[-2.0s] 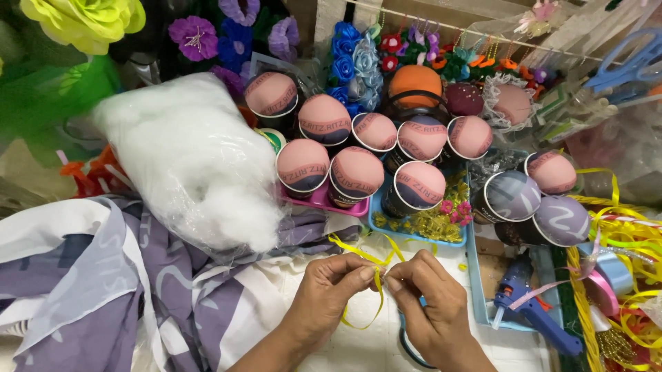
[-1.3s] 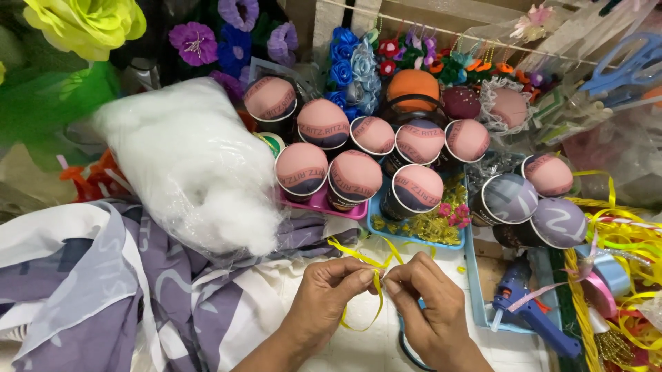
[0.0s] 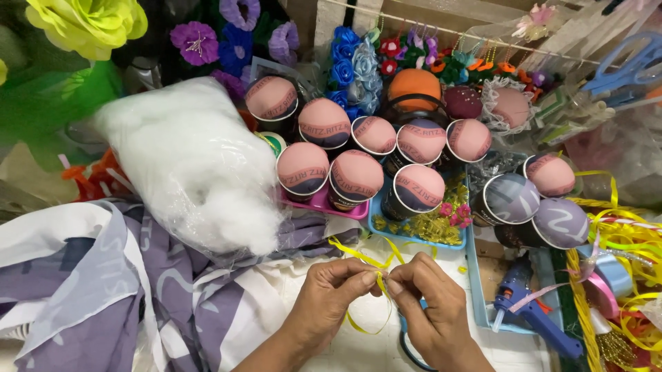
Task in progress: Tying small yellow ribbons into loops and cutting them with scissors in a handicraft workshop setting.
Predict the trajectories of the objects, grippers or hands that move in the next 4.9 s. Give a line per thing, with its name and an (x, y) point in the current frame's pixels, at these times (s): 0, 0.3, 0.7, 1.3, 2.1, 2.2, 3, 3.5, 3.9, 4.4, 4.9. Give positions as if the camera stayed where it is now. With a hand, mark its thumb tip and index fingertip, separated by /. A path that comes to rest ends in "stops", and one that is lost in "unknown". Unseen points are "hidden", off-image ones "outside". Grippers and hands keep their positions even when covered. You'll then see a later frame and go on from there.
thin yellow ribbon: (381, 284) (380, 285) (381, 287) (383, 292) (385, 293) (383, 295) (387, 297) (386, 299) (385, 299) (385, 294) (384, 303)
left hand: (374, 276)/(381, 280) (375, 277)/(378, 284) (376, 280)/(376, 287) (379, 282)/(379, 284) (382, 272)/(382, 280) (382, 272)/(382, 278) (388, 274)/(385, 281) (385, 277)/(380, 283) (384, 277)/(380, 283) (374, 273)/(372, 279) (383, 279)/(380, 285)
right hand: (391, 282)/(391, 290) (392, 282)/(391, 290) (393, 284)/(392, 288) (393, 282)/(395, 292) (395, 275)/(396, 277) (394, 276)/(394, 277) (392, 280)/(398, 283) (390, 281)/(399, 285) (392, 281)/(396, 283) stops

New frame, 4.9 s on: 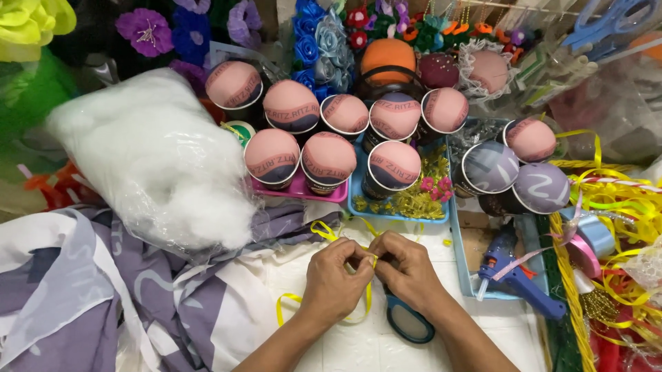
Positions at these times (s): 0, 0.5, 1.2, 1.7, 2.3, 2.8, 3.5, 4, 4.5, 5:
thin yellow ribbon: (369, 283) (371, 283) (367, 272) (367, 281) (357, 267) (355, 264) (360, 267) (350, 266) (349, 260) (350, 251)
sewing needle with white thread: hidden hidden (389, 244) (365, 252) (518, 287) (503, 278) (486, 268) (353, 247) stops
left hand: (367, 260)/(364, 266) (369, 259)/(364, 265) (360, 251)/(356, 261) (362, 262)/(360, 267) (348, 248)/(348, 257) (342, 244)/(344, 251) (348, 248)/(349, 253) (344, 247)/(345, 249) (357, 250)/(359, 241) (349, 246)/(352, 248)
right hand: (375, 262)/(377, 263) (378, 262)/(378, 263) (407, 241)/(400, 235) (372, 251)/(369, 254) outside unknown

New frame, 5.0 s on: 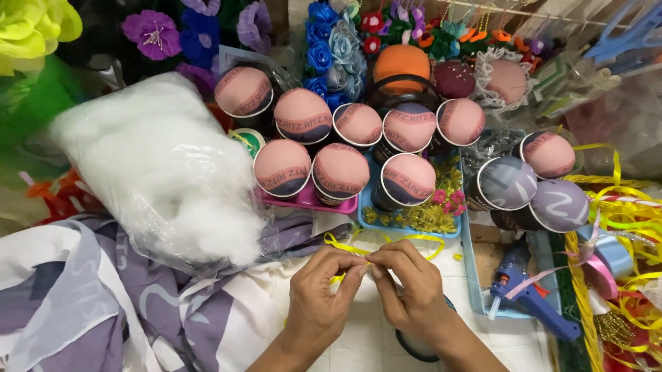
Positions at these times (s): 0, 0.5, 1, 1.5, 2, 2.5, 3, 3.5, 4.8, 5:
thin yellow ribbon: (362, 269) (363, 263) (360, 280) (392, 272) (413, 299) (430, 293) (391, 297) (373, 280) (375, 288) (369, 282)
sewing needle with white thread: (369, 263) (367, 260) (369, 263) (394, 269) (442, 292) (444, 289) (408, 289) (383, 260) stops
small yellow-green artificial flower: hidden hidden hidden hidden hidden hidden (384, 257) (371, 254) (381, 261) (378, 259)
left hand: (362, 264)/(364, 265) (359, 263)/(363, 262) (364, 267)/(364, 275) (392, 268)/(390, 264) (414, 228)/(431, 207) (433, 228)/(437, 220) (387, 261)/(391, 249) (372, 260)/(375, 244) (372, 268)/(378, 264) (367, 263)/(374, 259)
right hand: (376, 265)/(371, 257) (373, 263)/(370, 255) (378, 267)/(376, 270) (402, 276)/(402, 283) (450, 297)/(445, 295) (450, 294)/(446, 292) (419, 291)/(411, 285) (389, 262)/(387, 259) (390, 266)/(389, 271) (393, 261)/(394, 270)

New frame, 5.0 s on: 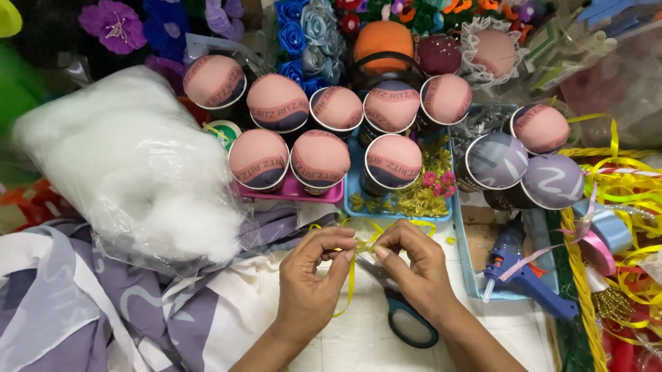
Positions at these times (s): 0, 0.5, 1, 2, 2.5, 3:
thin yellow ribbon: (353, 271) (365, 274) (364, 275) (333, 271) (349, 265) (354, 261)
left hand: (350, 251)/(356, 247) (357, 257)/(358, 254) (361, 254)/(365, 246) (351, 255)/(351, 234) (358, 259)/(358, 237) (355, 261)/(360, 240)

